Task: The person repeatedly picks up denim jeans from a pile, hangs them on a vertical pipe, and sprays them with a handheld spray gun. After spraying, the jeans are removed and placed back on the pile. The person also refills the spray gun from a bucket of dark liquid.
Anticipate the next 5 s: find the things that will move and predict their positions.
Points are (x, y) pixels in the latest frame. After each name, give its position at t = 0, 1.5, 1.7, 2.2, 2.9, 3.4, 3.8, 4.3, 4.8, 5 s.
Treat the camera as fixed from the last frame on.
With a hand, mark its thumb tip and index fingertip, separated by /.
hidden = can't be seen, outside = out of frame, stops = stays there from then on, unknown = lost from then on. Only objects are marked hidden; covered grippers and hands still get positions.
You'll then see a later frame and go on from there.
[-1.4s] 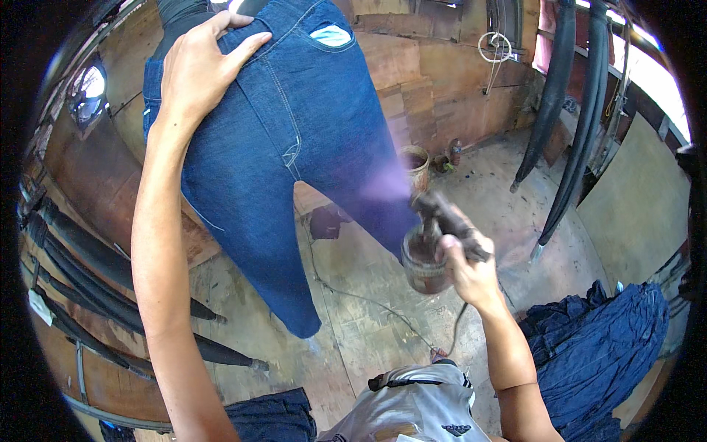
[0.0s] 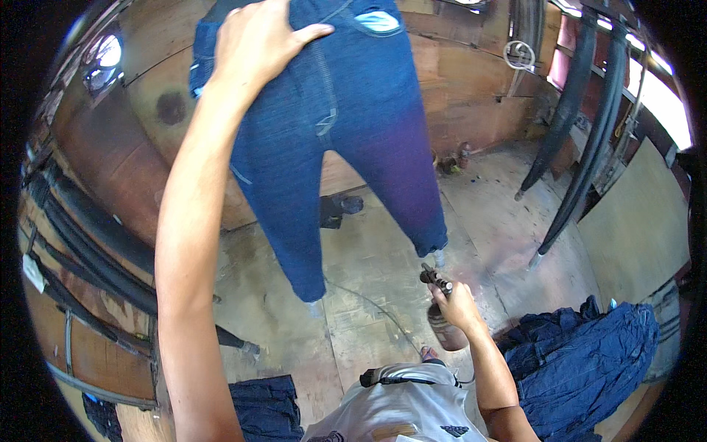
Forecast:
blue denim jeans on leg form: (320, 110) (316, 142) (321, 136) (308, 142) (332, 122) (342, 125) (336, 108) (329, 103) stops
metal spray gun: (436, 281) (374, 311) (385, 288) (375, 316) (459, 287) (470, 237) (524, 159) (506, 170) (474, 206) (523, 157)
spray gun canister cup: (449, 327) (385, 363) (359, 311) (387, 361) (459, 327) (470, 283) (489, 205) (476, 221) (485, 263) (482, 206)
left hand: (321, 25)/outside outside outside outside outside (284, 2)/outside outside outside/(223, 9) (237, 4)/(222, 11) (234, 4)/(220, 12)
right hand: (432, 288)/(436, 275) (372, 316)/(374, 291) (371, 309)/(385, 270) (373, 327)/(378, 308) (458, 299)/(458, 278) (465, 249)/(465, 222) (519, 181)/(514, 150) (499, 195)/(498, 158) (471, 212)/(461, 190) (523, 173)/(510, 164)

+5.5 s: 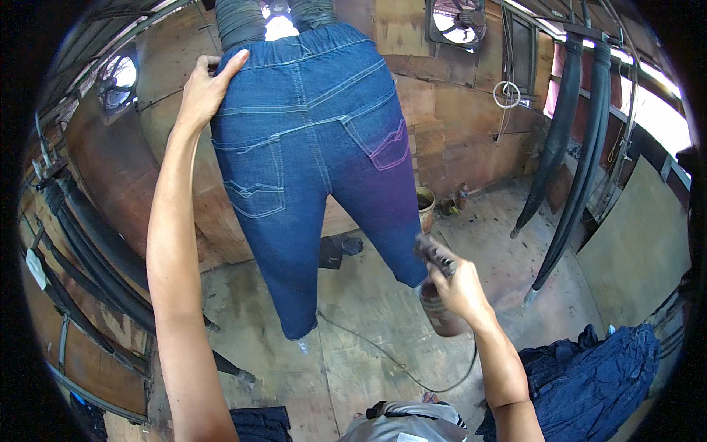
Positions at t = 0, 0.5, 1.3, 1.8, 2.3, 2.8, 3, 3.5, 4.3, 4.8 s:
blue denim jeans on leg form: (313, 160) (307, 164) (305, 166) (307, 167) (305, 170) (307, 163) (309, 158) (321, 158) (303, 179) (360, 240)
metal spray gun: (436, 255) (412, 225) (377, 284) (383, 275) (359, 268) (377, 232) (391, 203) (367, 335) (487, 323) (517, 285)
spray gun canister cup: (444, 309) (400, 280) (386, 340) (369, 322) (327, 293) (339, 276) (333, 262) (382, 373) (494, 349) (515, 307)
left hand: (246, 56)/(221, 64) (228, 68)/(219, 62) (260, 65)/(225, 55) (277, 53)/(233, 52) (268, 52)/(228, 54) (245, 67)/(228, 63) (238, 69)/(227, 62) (219, 77)/(205, 73) outside (471, 256)/(468, 251)
right hand: (432, 265)/(428, 237) (403, 244)/(406, 217) (373, 293)/(371, 272) (376, 294)/(380, 265) (347, 299)/(355, 252) (369, 261)/(370, 220) (383, 227)/(374, 229) (369, 346)/(369, 335) (488, 334)/(485, 315) (515, 294)/(516, 278)

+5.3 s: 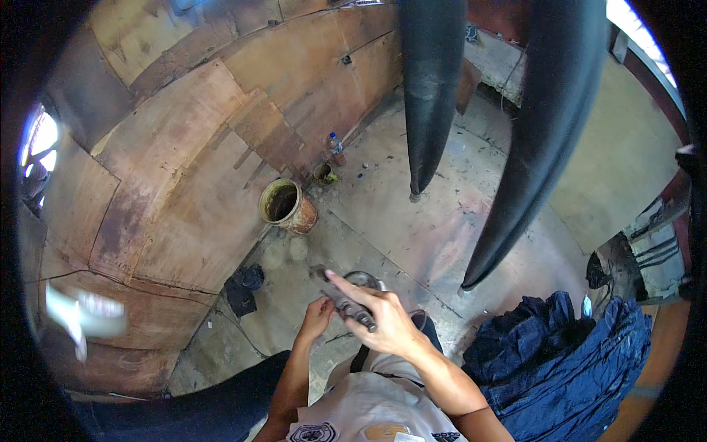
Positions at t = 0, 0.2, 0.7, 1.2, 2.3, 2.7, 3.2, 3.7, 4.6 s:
metal spray gun: (342, 301) (303, 251) (225, 198) (218, 179) (266, 99) (273, 102) (269, 94) (292, 158) (296, 175)
spray gun canister cup: (362, 290) (316, 232) (247, 235) (246, 209) (281, 135) (288, 148) (293, 166) (308, 201) (324, 219)
left hand: (334, 305)/(335, 300) (315, 262)/(329, 259) (264, 263)/(276, 250) (264, 225)/(275, 210) (287, 172)/(294, 154) (274, 158)/(280, 141) (278, 178)/(282, 162) (297, 210)/(299, 196) (314, 223)/(316, 211)
right hand: (353, 321)/(335, 272) (313, 278)/(290, 219) (240, 221)/(208, 184) (238, 194)/(204, 179) (272, 98)/(262, 109) (279, 104)/(269, 108) (276, 91)/(271, 96) (296, 156)/(295, 157) (300, 173)/(295, 177)

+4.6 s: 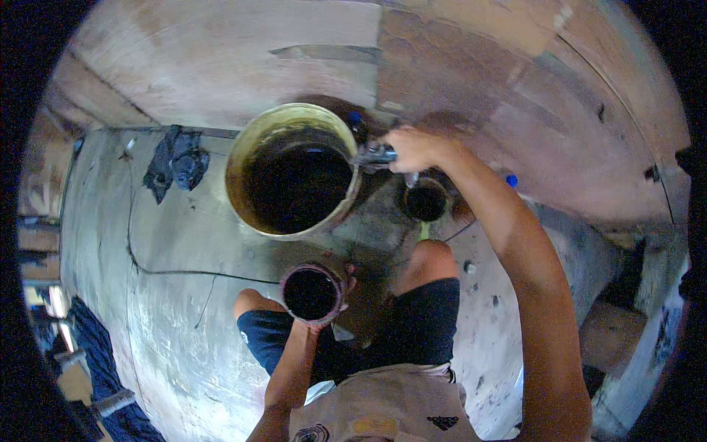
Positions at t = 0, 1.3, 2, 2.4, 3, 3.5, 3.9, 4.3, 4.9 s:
spray gun canister cup: (313, 293) (326, 274) (309, 287) (314, 291) (318, 293) (321, 296) (310, 300) (313, 304) hidden
reddish stained plastic bottle: (491, 197) (491, 197) (491, 197) (497, 205) (494, 206) (494, 204) (519, 211) (533, 194) (532, 192)
light blue bottle cap: hidden (471, 267) (513, 202) (511, 200) (511, 199) hidden hidden hidden (558, 181)
left hand: (293, 274)/(324, 258) (306, 262)/(340, 247) (289, 282)/(322, 265) (288, 281)/(325, 263) (293, 278)/(329, 261) (298, 277)/(332, 262) (297, 287)/(327, 273) (299, 288)/(330, 273) unknown
right hand: (396, 168)/(379, 154) (463, 263)/(464, 262) (515, 208)/(511, 191) (514, 202)/(509, 194) (512, 200)/(512, 195) (502, 193)/(505, 194) (548, 193)/(559, 194) (552, 182)/(562, 183) (551, 176)/(557, 178)

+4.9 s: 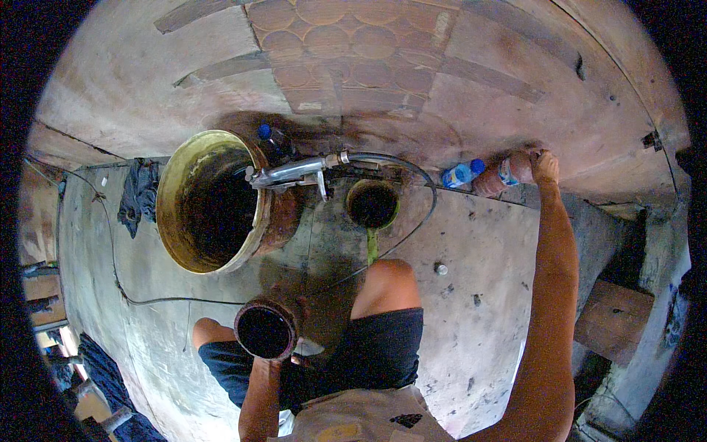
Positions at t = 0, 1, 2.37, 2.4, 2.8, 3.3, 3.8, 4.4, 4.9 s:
spray gun canister cup: hidden (271, 309) (276, 304) (274, 308) (267, 348) (269, 350) (262, 325) (264, 316) (269, 322)
small strainer with blue handle: hidden (379, 199) (277, 303) (275, 307) (265, 351) (268, 354) (260, 329) (258, 320) (264, 325)
large plastic bottle of dark liquid: (277, 143) (277, 143) (277, 143) (277, 143) (284, 136) (291, 141) (334, 73) (519, 221) (453, 236)
dark blue bottle cap: (265, 131) (265, 131) (265, 131) (265, 131) (277, 126) (286, 126) (373, 3) (572, 189) (486, 234)
right hand: (527, 152)/(536, 154) (364, 218)/(369, 219) (296, 207)/(293, 187) (288, 150)/(291, 133) (287, 130)/(280, 120) (292, 131)/(290, 120) (378, 26)/(386, 9) (558, 193)/(569, 185) (480, 242)/(485, 229)

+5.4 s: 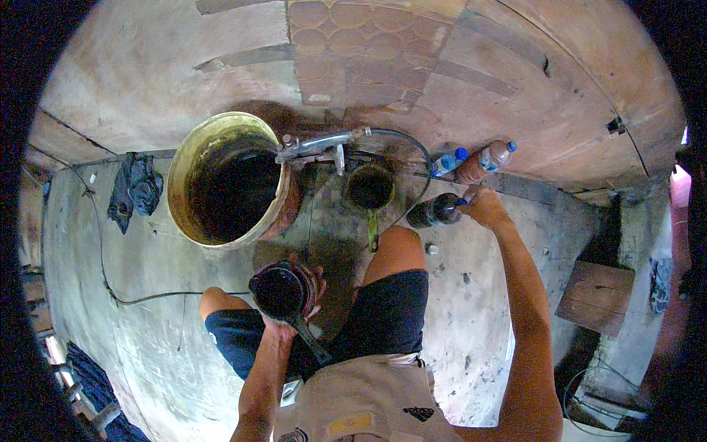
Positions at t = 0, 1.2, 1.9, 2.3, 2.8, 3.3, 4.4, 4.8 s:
spray gun canister cup: (286, 291) (286, 282) (284, 282) (280, 276) (275, 280) (288, 268) (285, 261) (288, 251)
small strainer with blue handle: (281, 295) (279, 287) (278, 286) (271, 282) (260, 285) (274, 273) (281, 264) (287, 252)
large plastic bottle of dark liquid: (436, 210) (435, 210) (436, 209) (437, 210) (437, 210) (437, 210) (446, 219) (496, 211)
dark blue bottle cap: (462, 202) (459, 204) (460, 203) (481, 219) (424, 269) (426, 270) (426, 270) hidden
left hand: (249, 281)/(290, 258) (251, 271)/(291, 251) (250, 272)/(294, 252) (262, 273)/(297, 257) (297, 297)/(303, 277) (286, 262)/(317, 248) (253, 254)/(293, 232) (254, 244)/(295, 224)
right hand: (458, 211)/(466, 202) (456, 209)/(461, 197) (463, 209)/(453, 200) (475, 222)/(480, 215) (421, 274)/(428, 266) (420, 238)/(452, 222) (435, 220)/(463, 212) (477, 221)/(515, 203)

